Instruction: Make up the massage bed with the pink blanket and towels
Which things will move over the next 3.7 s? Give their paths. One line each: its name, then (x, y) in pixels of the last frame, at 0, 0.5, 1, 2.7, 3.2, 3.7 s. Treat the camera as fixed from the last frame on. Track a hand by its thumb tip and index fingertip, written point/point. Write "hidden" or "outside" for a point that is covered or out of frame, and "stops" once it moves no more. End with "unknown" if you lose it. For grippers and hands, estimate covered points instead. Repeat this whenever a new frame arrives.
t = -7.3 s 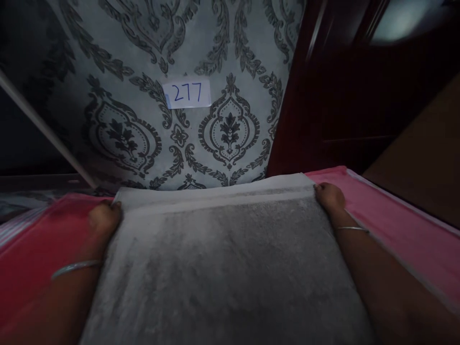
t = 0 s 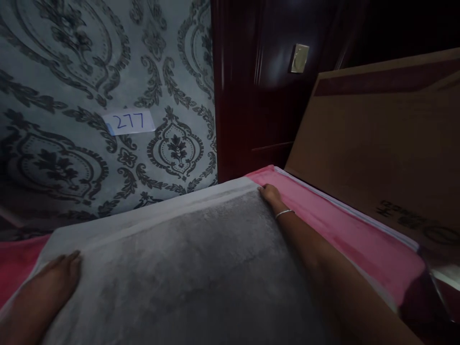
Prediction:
gray towel with a pale border band: (194, 278) (187, 279) (192, 278) (227, 273) (206, 336) outside

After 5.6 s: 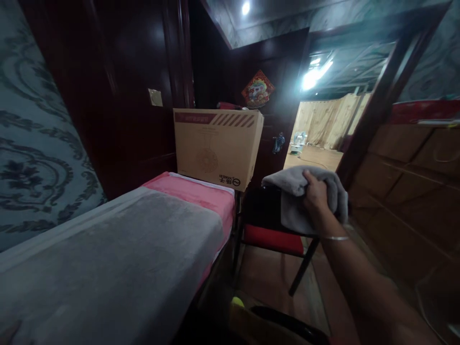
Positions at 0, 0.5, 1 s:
plain gray plush towel: (305, 195) (181, 155) outside
right hand: (302, 172)/(302, 174) (196, 153)/(181, 156) outside

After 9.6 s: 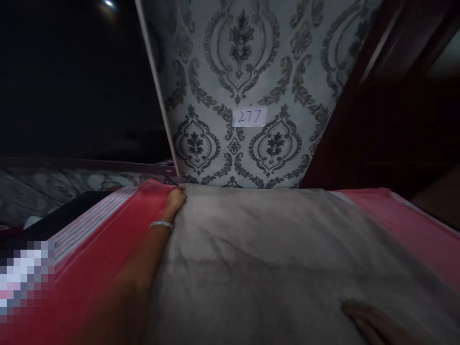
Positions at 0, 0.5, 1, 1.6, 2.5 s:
plain gray plush towel: (277, 268) (263, 259) (256, 254) (265, 257) (258, 256)
left hand: (184, 195)/(185, 190) (218, 206)/(213, 195) (215, 207)/(210, 195) (216, 207)/(211, 195) (182, 192)/(174, 198)

